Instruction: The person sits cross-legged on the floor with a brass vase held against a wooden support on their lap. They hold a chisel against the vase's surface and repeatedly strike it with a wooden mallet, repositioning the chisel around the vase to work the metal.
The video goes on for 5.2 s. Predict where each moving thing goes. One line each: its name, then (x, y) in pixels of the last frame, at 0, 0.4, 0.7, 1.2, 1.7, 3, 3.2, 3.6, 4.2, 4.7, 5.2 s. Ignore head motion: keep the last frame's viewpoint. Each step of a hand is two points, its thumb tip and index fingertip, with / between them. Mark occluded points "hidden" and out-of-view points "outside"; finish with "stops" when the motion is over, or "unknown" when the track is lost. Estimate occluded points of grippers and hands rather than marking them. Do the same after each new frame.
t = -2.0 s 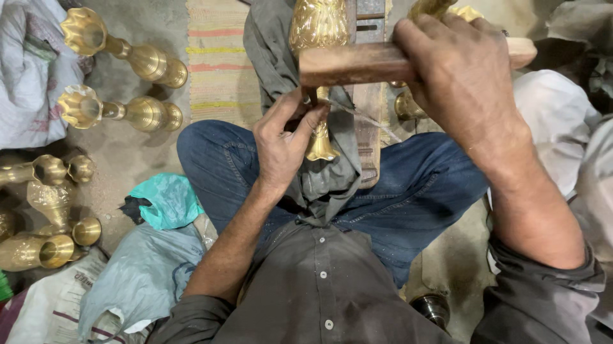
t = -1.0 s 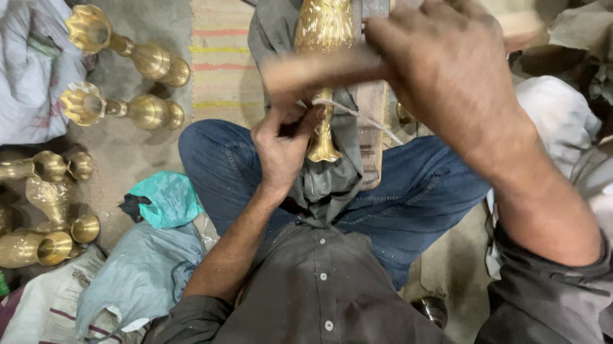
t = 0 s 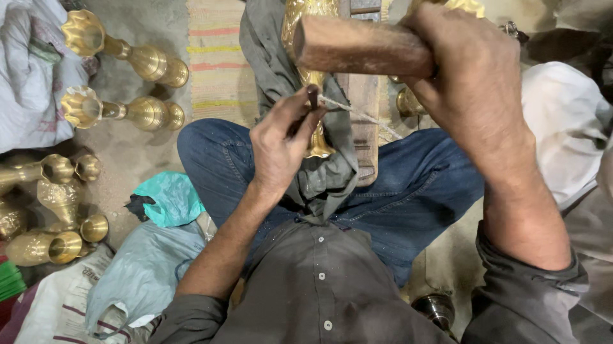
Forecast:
wooden mallet: (397, 50) (421, 67) (398, 59) (395, 35) (400, 51) (400, 55) (400, 42) (396, 45) (394, 41) (405, 58) (407, 53)
small dark metal chisel: (312, 98) (311, 93) (310, 89) (313, 84) (312, 88) (313, 88) (313, 85) (312, 85) (311, 88) (316, 91) (315, 85)
right hand: (401, 64)/(415, 41) (411, 75)/(415, 49) (400, 73)/(410, 45) (402, 44)/(416, 24) (391, 63)/(397, 32) (397, 64)/(403, 48) (396, 66)/(404, 36) (387, 65)/(403, 37) (386, 69)/(403, 26) (401, 68)/(404, 36) (405, 63)/(411, 39)

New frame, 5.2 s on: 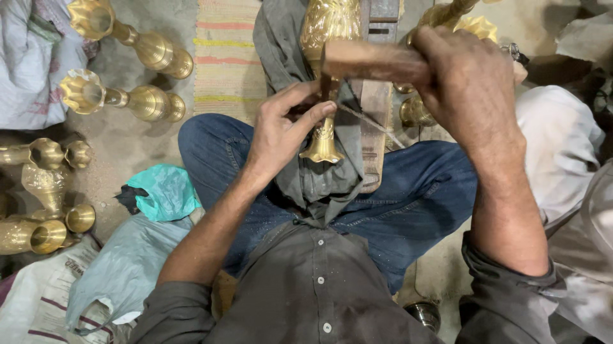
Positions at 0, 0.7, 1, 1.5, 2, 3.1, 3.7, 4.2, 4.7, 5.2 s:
wooden mallet: (420, 66) (414, 69) (420, 50) (344, 172) (349, 166) (441, 98) (420, 110) (441, 98) (407, 116) (427, 109)
small dark metal chisel: (326, 89) (331, 98) (331, 91) (265, 81) (342, 97) (350, 91) stops
left hand: (330, 111)/(326, 90) (332, 117)/(334, 92) (333, 114)/(329, 92) (280, 94)/(275, 75) (340, 118)/(341, 85) (345, 112)/(347, 84) (343, 113)/(347, 84) (343, 116)/(347, 85) stops
right hand: (416, 76)/(425, 53) (408, 77)/(424, 53) (408, 84)/(426, 57) (346, 177)/(343, 154) (343, 175)/(348, 150) (416, 113)/(446, 91) (418, 131)/(432, 104) (411, 121)/(432, 119) (409, 135)/(423, 115) (411, 131)/(431, 114)

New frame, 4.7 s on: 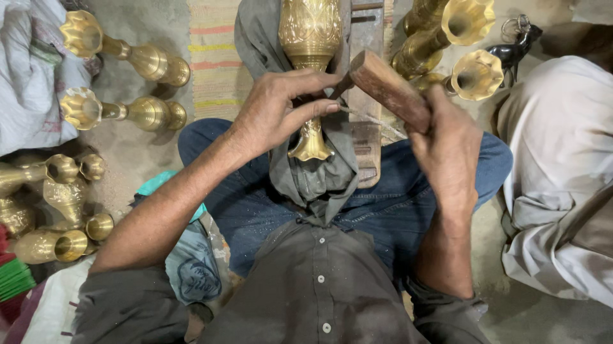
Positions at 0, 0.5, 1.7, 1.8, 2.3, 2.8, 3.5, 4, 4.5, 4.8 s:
wooden mallet: (407, 103) (426, 95) (434, 111) (417, 117) (431, 118) (415, 102) (428, 103) (411, 102) (422, 65) (421, 74)
small dark metal chisel: (342, 87) (342, 88) (361, 88) (362, 88) (361, 91) (333, 84) (347, 86) (346, 74) (342, 73) (340, 72)
left hand: (334, 111)/(338, 81) (332, 111)/(336, 80) (351, 108)/(356, 84) (353, 111)/(358, 87) (350, 116)/(358, 90) (328, 110)/(333, 82) (337, 113)/(341, 82) (342, 95)/(339, 75) (341, 94)/(333, 69) (338, 94)/(329, 71)
right hand: (411, 123)/(424, 101) (411, 119)/(431, 99) (409, 123)/(426, 124) (406, 136)/(423, 117) (411, 127)/(430, 105) (407, 121)/(430, 114) (431, 127)/(440, 96) (411, 126)/(424, 102) (414, 94)/(436, 67) (408, 105)/(424, 74)

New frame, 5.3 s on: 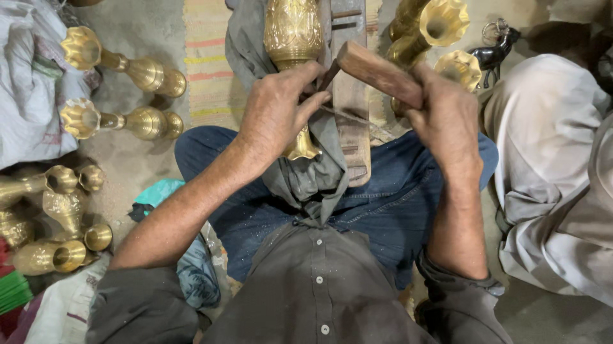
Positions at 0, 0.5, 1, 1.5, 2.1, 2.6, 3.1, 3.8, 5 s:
wooden mallet: (400, 86) (408, 72) (397, 83) (406, 71) (404, 74) (419, 49) (416, 51) (412, 63) (416, 31)
right hand: (401, 108)/(413, 77) (398, 102)/(412, 71) (399, 102)/(409, 77) (402, 93)/(417, 67) (408, 93)/(415, 62) (412, 73)/(430, 47) (417, 83)/(430, 42) (420, 89)/(425, 57) (403, 58)/(423, 35)

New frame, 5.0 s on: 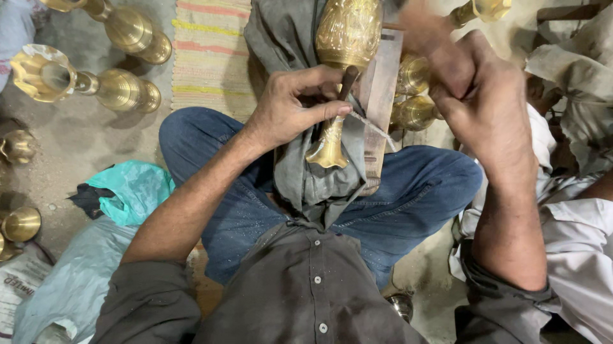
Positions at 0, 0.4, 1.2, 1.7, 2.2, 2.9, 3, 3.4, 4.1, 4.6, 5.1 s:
wooden mallet: (450, 62) (446, 68) (446, 80) (449, 65) (447, 68) (395, 108) (390, 102) (395, 88) (390, 99) (403, 81) (383, 98)
small dark metal chisel: (347, 85) (346, 86) (341, 94) (340, 92) (336, 96) (351, 105) (350, 101) (342, 98) stops
left hand: (344, 112)/(347, 81) (343, 114)/(348, 83) (340, 119)/(345, 91) (338, 118)/(343, 95) (334, 120)/(339, 96) (350, 126)/(346, 101) (346, 123)/(342, 99) (338, 118)/(335, 95) (339, 117)/(333, 96) (336, 120)/(329, 97) (338, 122)/(332, 95)
right hand: (431, 83)/(455, 67) (442, 82)/(458, 65) (450, 90)/(466, 74) (447, 83)/(464, 60) (451, 86)/(461, 69) (392, 132)/(405, 102) (389, 129)/(406, 95) (394, 111)/(408, 86) (387, 121)/(395, 96) (384, 108)/(407, 67) (379, 121)/(392, 83)

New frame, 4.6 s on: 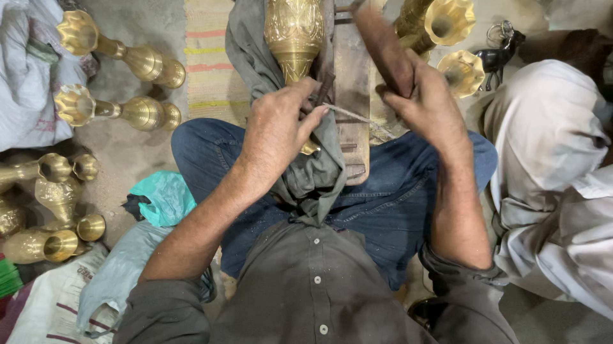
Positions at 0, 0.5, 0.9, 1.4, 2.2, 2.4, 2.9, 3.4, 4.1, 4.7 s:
wooden mallet: (393, 62) (382, 84) (390, 59) (384, 86) (394, 73) (403, 61) (401, 82) (412, 80) (414, 57) (408, 78)
left hand: (324, 113)/(315, 91) (325, 113)/(315, 88) (324, 113)/(315, 89) (324, 115)/(315, 91) (324, 115)/(318, 91) (325, 116)/(318, 91) (329, 115)/(322, 92) (330, 112)/(326, 91) stops
right hand: (378, 94)/(395, 46) (381, 109)/(389, 67) (379, 95)/(395, 55) (385, 114)/(390, 77) (388, 108)/(391, 64) (396, 101)/(416, 83) (408, 110)/(412, 70) (414, 109)/(425, 75) (405, 87)/(416, 56) (412, 105)/(421, 71)

